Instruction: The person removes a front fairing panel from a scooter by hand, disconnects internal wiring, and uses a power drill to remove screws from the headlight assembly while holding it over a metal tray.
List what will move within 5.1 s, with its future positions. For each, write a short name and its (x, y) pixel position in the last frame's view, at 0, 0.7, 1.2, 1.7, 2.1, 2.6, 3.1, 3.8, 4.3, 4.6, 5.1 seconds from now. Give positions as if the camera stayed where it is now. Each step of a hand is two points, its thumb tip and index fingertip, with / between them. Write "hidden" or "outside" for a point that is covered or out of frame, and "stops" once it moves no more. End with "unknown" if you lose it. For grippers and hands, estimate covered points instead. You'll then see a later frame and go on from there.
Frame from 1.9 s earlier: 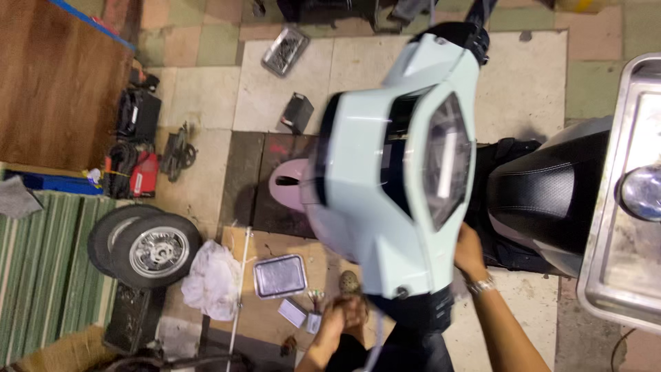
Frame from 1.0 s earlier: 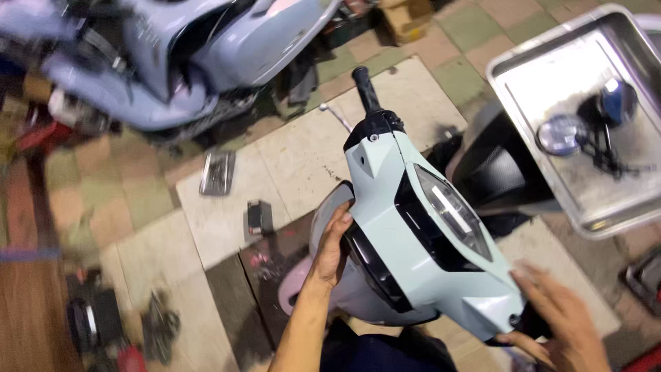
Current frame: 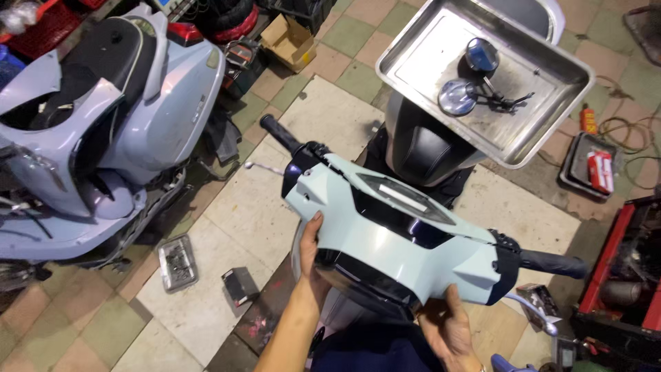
mint green headlight fairing panel: (380, 253) (351, 257) (363, 256) (370, 264) (374, 281) (363, 299) (316, 316) (325, 333) (361, 316) (357, 305) (357, 306)
black fairing end trim piece: (296, 174) (281, 175) (290, 176) (297, 168) (277, 197) (257, 223) (225, 213) (226, 255) (279, 245) (273, 243) (277, 231)
black fairing end trim piece: (505, 274) (492, 284) (503, 269) (507, 284) (505, 261) (487, 278) (470, 294) (440, 333) (478, 322) (468, 299) (468, 306)
left hand: (319, 215)/(341, 207) (296, 223)/(324, 212) (301, 221)/(329, 206) (294, 194)/(324, 182) (284, 228)/(313, 213) (269, 259)/(286, 236) (210, 251)/(236, 224) (208, 284)/(264, 257) (263, 269)/(307, 253) (257, 267)/(299, 248) (260, 256)/(305, 236)
right hand: (457, 290)/(437, 275) (381, 271)/(413, 224) (365, 240)/(405, 230) (373, 220)/(393, 224) (386, 246)/(403, 252) (383, 257)/(406, 262) (335, 280)/(359, 286) outside (341, 240)/(350, 232) (361, 195)/(344, 198) (361, 197)/(357, 203)

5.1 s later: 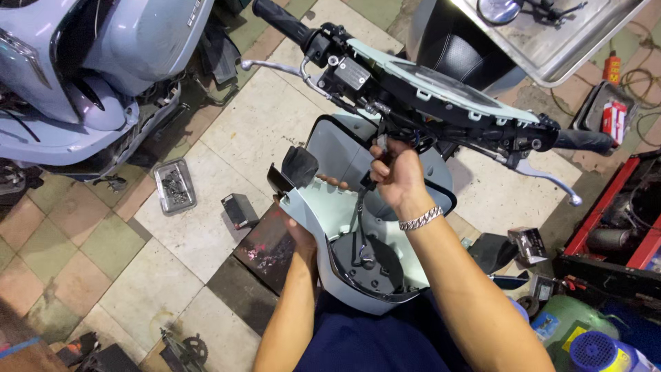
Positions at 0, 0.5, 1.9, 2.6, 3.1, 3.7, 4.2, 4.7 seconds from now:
mint green headlight fairing panel: (367, 253) (364, 259) (401, 337) (504, 333) (537, 241) (486, 176) (521, 187) (574, 157)
black fairing end trim piece: (292, 170) (288, 170) (280, 244) (379, 280) (456, 196) (433, 169) (455, 195) (494, 182)
black fairing end trim piece: (496, 258) (488, 266) (533, 338) (636, 319) (635, 234) (542, 136) (584, 115) (632, 91)
left hand: (274, 196)/(322, 178) (266, 201)/(320, 180) (305, 287)/(352, 262) (406, 319)/(417, 292) (430, 230)/(431, 227) (401, 195)/(393, 197) (390, 183)/(386, 185) (458, 132)/(435, 129)
right hand: (387, 140)/(383, 145) (381, 160)/(366, 169) outside outside/(534, 367) (537, 241)/(539, 243) (494, 172)/(498, 173) (536, 182)/(523, 175) (605, 163)/(583, 155)

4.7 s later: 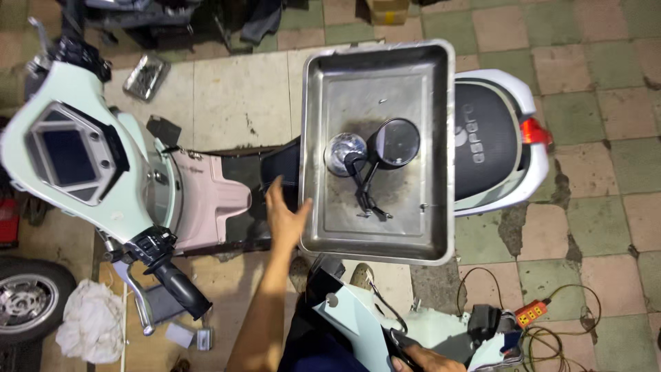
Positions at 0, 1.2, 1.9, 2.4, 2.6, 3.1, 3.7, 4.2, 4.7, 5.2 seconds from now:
mint green headlight fairing panel: (398, 331) (402, 158) (405, 164) (391, 160) (391, 160) (391, 160) (386, 137) (388, 92) (350, 88) (371, 92)
red and gray cordless drill: (267, 176) (267, 176) (232, 183) (202, 106) (229, 94) (579, 184) (602, 317) (538, 247) (544, 227) (577, 219)
black fairing end trim piece: (324, 281) (328, 140) (327, 151) (297, 135) (297, 135) (297, 135) (348, 36) outside outside (325, 106)
black fairing end trim piece: (494, 325) (500, 125) (484, 125) (498, 99) (498, 99) (498, 99) (487, 196) (395, 170) (421, 131) (406, 58)
left hand: (309, 202)/(288, 180) (273, 201)/(279, 207) (246, 212)/(252, 218) (224, 152)/(211, 161) (257, 173)/(223, 179) (401, 203)/(391, 176) (369, 172)/(383, 171) (369, 134)/(354, 101) (435, 128)/(371, 140) (363, 173)/(348, 146)
right hand: (395, 359)/(399, 335) (382, 189)/(381, 175) (380, 197)/(388, 172) (391, 220)/(399, 184) (396, 219)/(420, 147) (448, 272)/(465, 215) (510, 330)/(502, 307) (471, 289)/(472, 272) (482, 278)/(486, 266) (494, 263)/(497, 254)

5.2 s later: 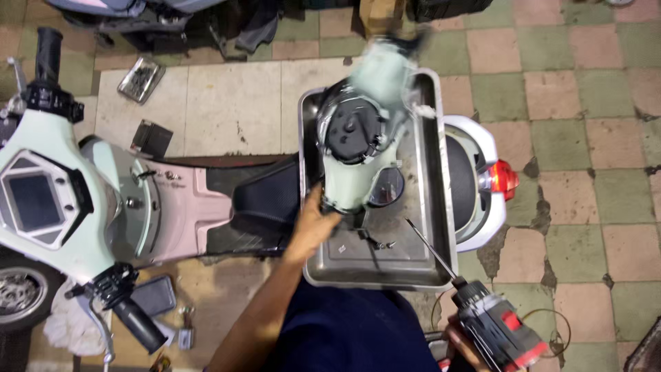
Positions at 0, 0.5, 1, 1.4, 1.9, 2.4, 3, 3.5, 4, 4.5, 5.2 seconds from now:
mint green headlight fairing panel: (358, 126) (347, 127) (361, 134) (359, 132) (355, 134) (356, 134) (354, 135) (337, 126) (331, 120) (331, 120) (338, 129)
red and gray cordless drill: (498, 325) (388, 253) (359, 242) (357, 241) (365, 231) (339, 253) (353, 257) (420, 288) (412, 295) (425, 293) (426, 300)
black fairing end trim piece: (312, 130) (302, 206) (312, 211) (311, 210) (308, 210) (306, 213) (303, 212) (293, 207) (293, 197) (293, 197) (315, 204)
black fairing end trim piece: (388, 105) (374, 29) (431, 95) (427, 91) (417, 89) (418, 99) (411, 100) (357, 47) (311, 25) (311, 25) (330, 15)
left hand: (339, 213)/(328, 183) (317, 209)/(315, 199) (306, 203)/(304, 187) (306, 202)/(305, 186) (306, 203)/(305, 187) (304, 204)/(304, 187) (306, 202)/(305, 186) (314, 207)/(312, 202) (317, 224)/(327, 219) (341, 243)/(342, 232) (353, 63)/(343, 52)
right hand: (447, 321)/(452, 311) (372, 278)/(380, 266) (357, 269)/(361, 255) (359, 270)/(362, 260) (351, 262)/(354, 255) (360, 274)/(356, 248) (369, 277)/(368, 271) (421, 312)/(420, 297) (410, 318)/(408, 306) (429, 321)/(420, 290) (411, 295)/(420, 282)

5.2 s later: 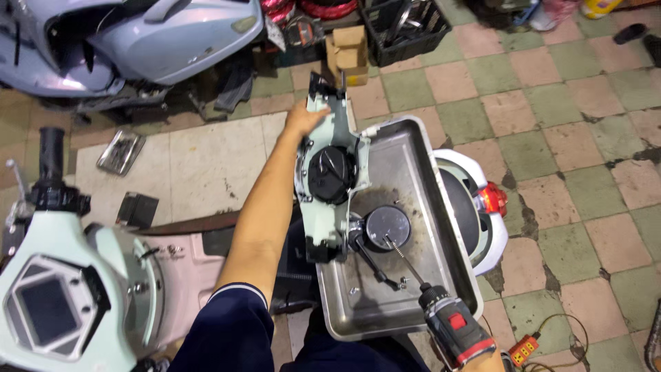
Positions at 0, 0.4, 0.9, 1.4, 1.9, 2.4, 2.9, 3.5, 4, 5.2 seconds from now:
mint green headlight fairing panel: (330, 173) (339, 195) stops
red and gray cordless drill: (456, 329) (453, 300) (458, 299) (452, 296) (443, 295) (441, 286) (440, 294) (454, 365) outside (252, 258)
black fairing end trim piece: (324, 251) (304, 241) (265, 223) (262, 224) (258, 230) (255, 236) (255, 239) (251, 215) stops
black fairing end trim piece: (326, 87) (424, 157) (442, 219) (440, 218) (433, 217) (432, 215) (428, 212) (424, 222) stops
left hand: (332, 109)/(319, 99) (374, 152)/(377, 143) (408, 208)/(409, 185) (407, 208)/(409, 188) (411, 205)/(409, 187) (408, 201)/(409, 185) (405, 197)/(407, 179) (371, 208)/(364, 204) (381, 280)/(383, 288) (304, 277)/(278, 276)
right hand: (438, 324)/(444, 309) (441, 322)/(446, 312) (438, 316)/(444, 292) (433, 308)/(440, 296) (429, 305)/(439, 298) (431, 301)/(447, 297) (430, 312)/(442, 292) outside/(431, 358) (444, 361)/(450, 340) (288, 266)/(289, 241)

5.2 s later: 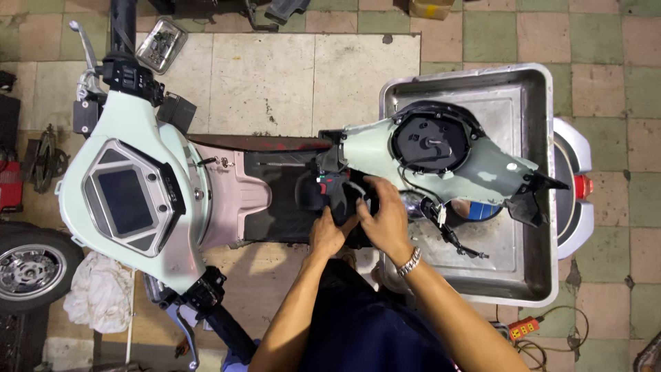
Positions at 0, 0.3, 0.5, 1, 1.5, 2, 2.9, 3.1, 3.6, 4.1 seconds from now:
mint green headlight fairing panel: (434, 150) (439, 150) (437, 159) (434, 149) (457, 143) (515, 153) (563, 166) (578, 165) (594, 201) (565, 238)
round rear-view mirror: (412, 204) (412, 204) (412, 204) (412, 204) (412, 204) (412, 204) (412, 204) (412, 204) (412, 204) (412, 165)
round rear-view mirror: (477, 209) (477, 209) (477, 209) (477, 209) (477, 209) (477, 209) (477, 209) (477, 209) (477, 209) (472, 168)
black fairing end trim piece: (333, 148) (338, 123) (336, 136) (329, 158) (337, 195) (363, 189) (409, 176) (413, 173) (396, 169) (400, 149)
black fairing end trim piece: (532, 198) (529, 206) (506, 240) (541, 195) (569, 200) (487, 274) (487, 274) (487, 274) (475, 257) hidden
left hand: (359, 219)/(328, 211) (363, 218)/(334, 218) (356, 218)/(330, 211) (337, 168)/(331, 153) (341, 213)/(339, 194) (430, 275)/(416, 222) (405, 185)/(393, 155) (414, 182)/(403, 156) (424, 253)/(438, 224) (439, 174)/(445, 154)
right hand: (360, 204)/(366, 179) (362, 176)/(364, 149) (366, 167)/(364, 151) (376, 174)/(363, 158) (398, 160)/(384, 137) (529, 75)/(528, 91) (618, 102)/(603, 124) (644, 118)/(636, 127) outside outside

